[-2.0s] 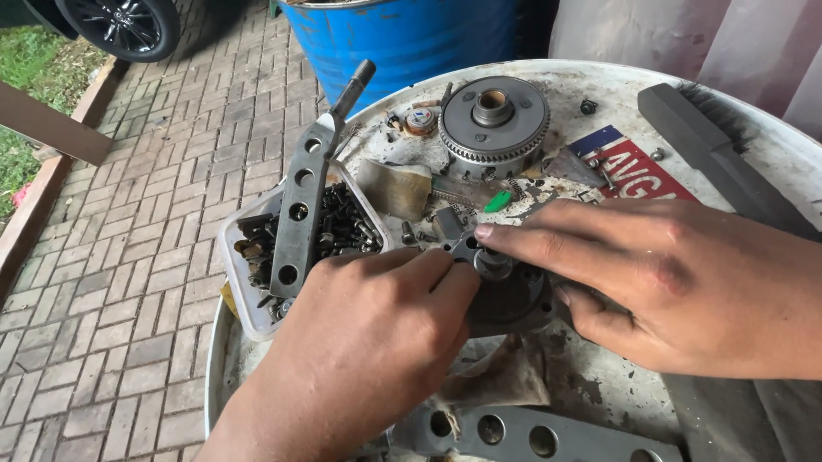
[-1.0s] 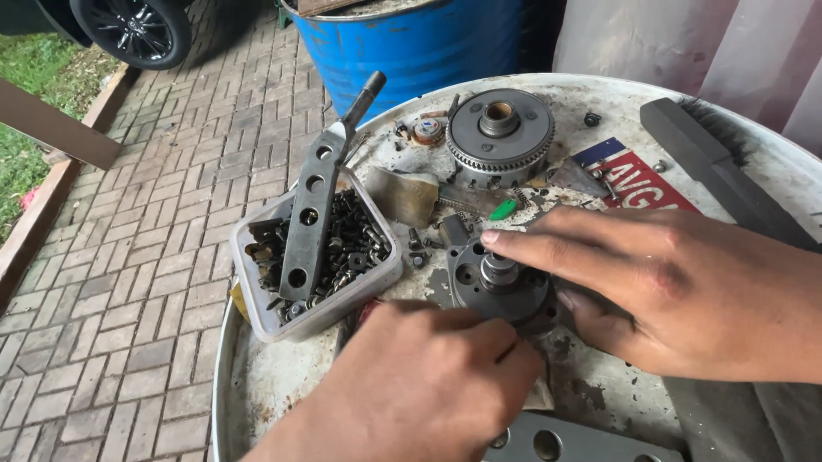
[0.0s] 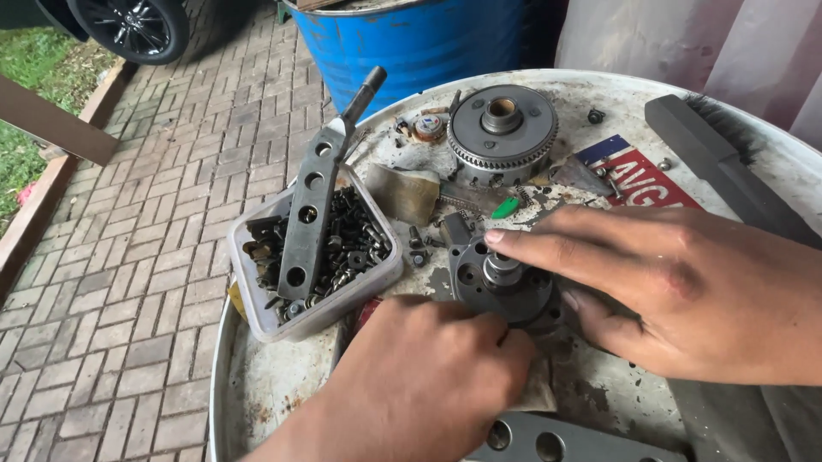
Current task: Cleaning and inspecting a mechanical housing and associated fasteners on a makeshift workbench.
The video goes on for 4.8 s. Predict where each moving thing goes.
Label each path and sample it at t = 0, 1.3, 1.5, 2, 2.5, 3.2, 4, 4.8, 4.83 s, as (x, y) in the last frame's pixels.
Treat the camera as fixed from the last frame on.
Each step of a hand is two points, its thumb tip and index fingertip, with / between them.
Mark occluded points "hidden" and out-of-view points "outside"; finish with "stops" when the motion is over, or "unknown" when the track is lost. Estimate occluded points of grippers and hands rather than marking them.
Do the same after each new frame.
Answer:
dark metal housing with central shaft: (503, 285) (501, 285) (501, 285) (507, 285) (496, 281) (505, 293) (493, 278) (487, 274) (487, 274)
small dirty beige rag: (534, 382) (531, 300) (543, 243) (505, 312) (514, 316) (494, 264) (485, 329) (524, 262) (530, 273)
left hand: (481, 362)/(495, 355) (471, 336)/(447, 364) (461, 306)/(420, 317) (500, 322)/(455, 309) (521, 314)/(503, 243) (419, 209)/(417, 207) (480, 311)/(468, 275) (470, 232)/(442, 261) (463, 231)/(435, 262)
right hand: (572, 292)/(497, 240) (611, 268)/(594, 256) (648, 185)/(619, 169) (553, 316)/(537, 311) (560, 277)/(545, 262) (604, 213)/(581, 216) (539, 308)/(537, 294) (621, 269)/(613, 220) (647, 293)/(629, 244)

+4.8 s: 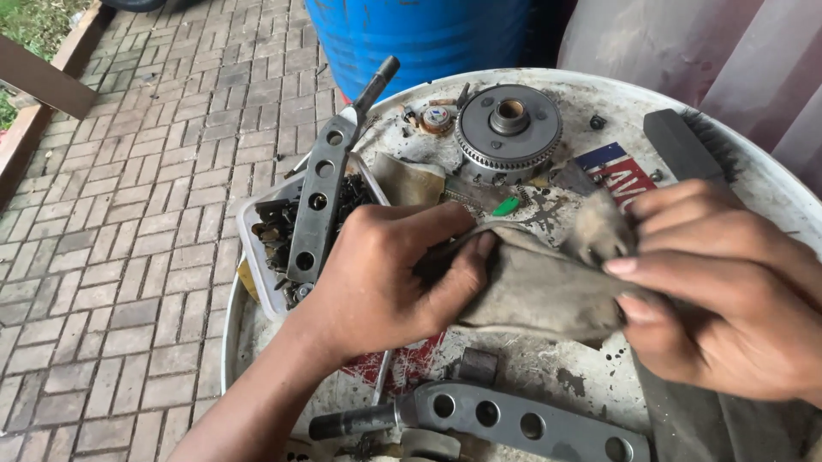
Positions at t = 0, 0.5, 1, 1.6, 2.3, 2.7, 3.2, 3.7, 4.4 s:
dark metal housing with central shaft: (500, 280) (499, 280) (479, 310) (463, 309) (500, 298) (482, 298) (480, 293) (480, 287) (486, 282)
small dirty beige rag: (539, 282) (517, 286) (496, 289) (478, 319) (493, 239) (490, 245) (469, 259) (461, 266) (471, 260)
left hand: (485, 245)/(456, 269) (509, 277)/(497, 274) (482, 370)/(461, 340) (463, 356)/(460, 347) (517, 331)/(492, 311) (478, 255)/(487, 216) (474, 258)/(482, 244) (431, 344)/(431, 339) (464, 280)/(429, 290)

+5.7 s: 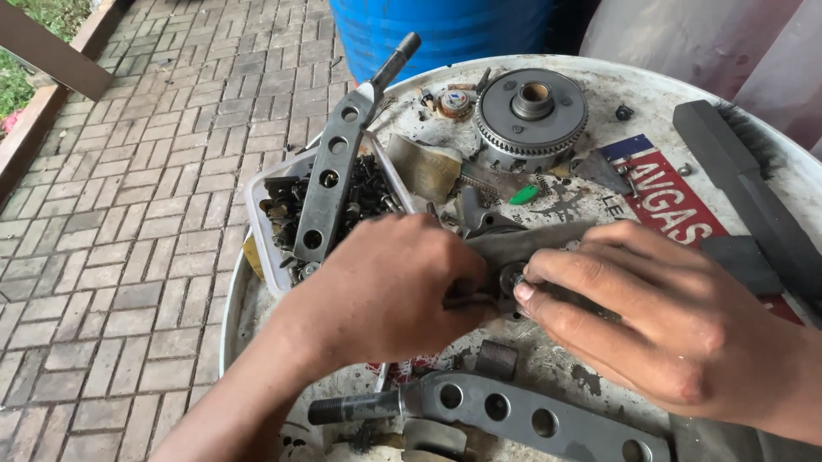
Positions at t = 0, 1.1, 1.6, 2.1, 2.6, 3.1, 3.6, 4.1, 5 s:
dark metal housing with central shaft: (501, 263) (506, 260) (506, 260) (505, 259) (508, 255) (507, 258) (505, 261) (505, 285) (519, 291)
small dirty beige rag: (514, 244) (503, 232) (506, 232) (485, 222) (480, 268) (478, 276) (475, 259) (493, 269) (511, 269)
left hand: (488, 304)/(458, 305) (499, 261)/(510, 240) (482, 301)/(463, 302) (473, 267)/(446, 276) (473, 288)/(448, 290) (473, 285)/(442, 296) (481, 271)/(471, 277) (487, 305)/(485, 303) (409, 216)/(431, 219)
right hand: (540, 312)/(528, 293) (548, 310)/(532, 289) (549, 311)/(534, 290) (544, 311)/(529, 289) (548, 309)/(536, 289) (548, 312)/(532, 287) (547, 313)/(532, 292) (545, 317)/(535, 304) (614, 247)/(579, 247)

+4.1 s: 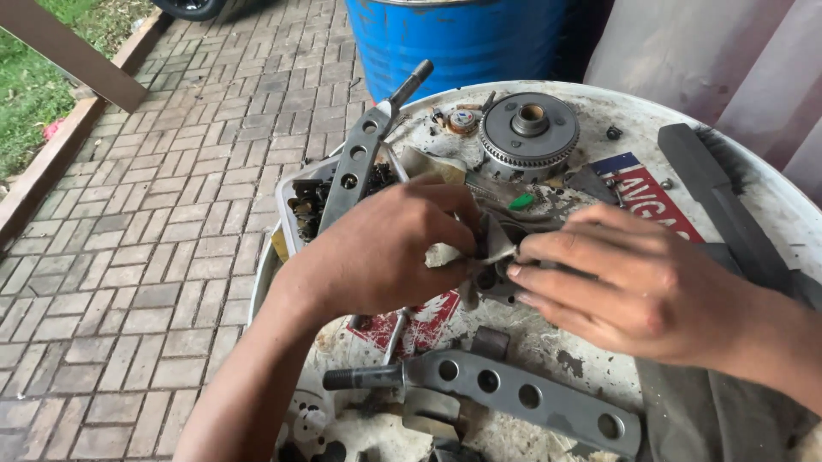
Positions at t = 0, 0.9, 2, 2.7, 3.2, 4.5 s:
dark metal housing with central shaft: (498, 263) (510, 268) (520, 251) (513, 265) (514, 263) (484, 236)
small dirty beige rag: (488, 246) (501, 245) (508, 316) (617, 176) (567, 204) (558, 213)
left hand: (481, 273)/(480, 272) (422, 196)/(439, 199) (528, 267)/(501, 273) (514, 307)/(524, 264) (518, 287)/(530, 247) (501, 214)/(490, 203)
right hand: (531, 291)/(521, 277) (590, 235)/(559, 231) (537, 281)/(542, 264) (679, 122)/(661, 108) (600, 171)/(569, 157) (599, 178)/(575, 154)

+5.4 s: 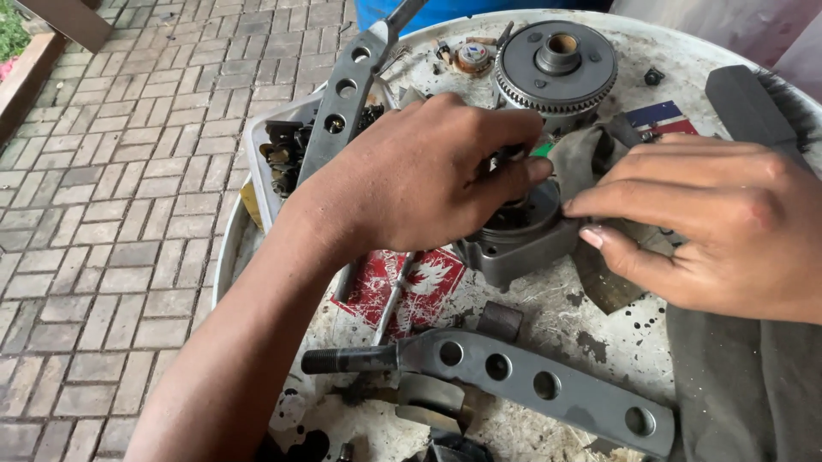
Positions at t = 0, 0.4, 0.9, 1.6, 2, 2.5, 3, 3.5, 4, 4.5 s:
dark metal housing with central shaft: (516, 228) (515, 217) (515, 229) (551, 255) (540, 252) (514, 235) (507, 233) (515, 256) (498, 214) (508, 238)
folded gray sandpaper piece: (430, 402) (430, 402) (430, 402) (430, 402) (430, 402) (430, 402) (430, 402) (430, 402) (515, 297) (585, 215)
left hand: (544, 167)/(496, 174) (532, 148)/(478, 171) (510, 175)/(484, 178) (568, 242)/(551, 229) (564, 231)/(532, 235) (526, 178)/(496, 173) (519, 172)/(494, 166) (542, 202)/(531, 194) (502, 145)/(465, 158) (521, 169)/(489, 181)
right hand: (585, 223)/(575, 209) (580, 244)/(564, 194) (573, 261)/(582, 220) (561, 316)/(603, 261) (565, 295)/(602, 256) (519, 410)/(497, 371) outside/(463, 417) outside/(441, 414) (545, 310)/(559, 299) (630, 223)/(640, 170)

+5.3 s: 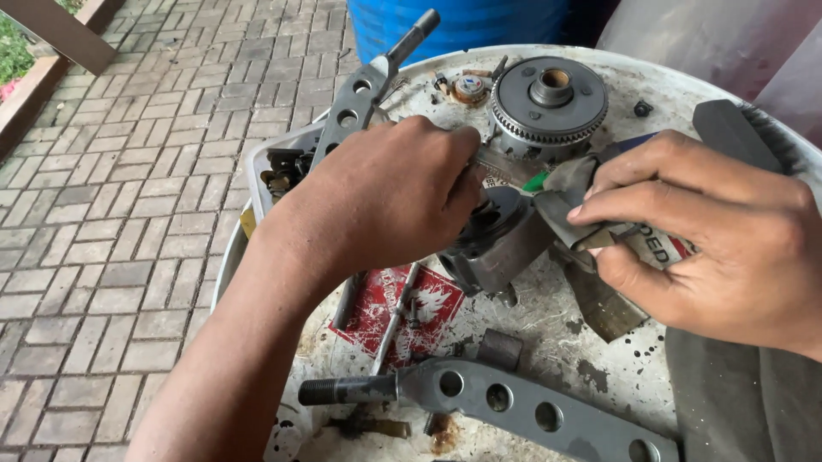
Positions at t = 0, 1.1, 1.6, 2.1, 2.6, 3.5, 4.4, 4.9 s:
dark metal housing with central shaft: (496, 237) (478, 258) (483, 256) (503, 258) (500, 247) (500, 253) (509, 253) (507, 251)
folded gray sandpaper piece: (569, 221) (532, 244) (527, 251) (537, 249) (528, 250) (519, 260) (542, 239) (545, 240)
left hand: (476, 172)/(436, 194) (395, 238)/(375, 267) (458, 265)/(403, 265) (486, 267)/(441, 239) (496, 267)/(451, 242) (494, 269)/(447, 257) (495, 272)/(460, 229) (492, 274)/(452, 249)
right hand: (594, 223)/(579, 215) (560, 270)/(546, 245) (546, 308)/(533, 253) (543, 304)/(540, 249) (541, 279)/(532, 248) (535, 290)/(528, 254) (549, 273)/(540, 251) (551, 275)/(541, 256)

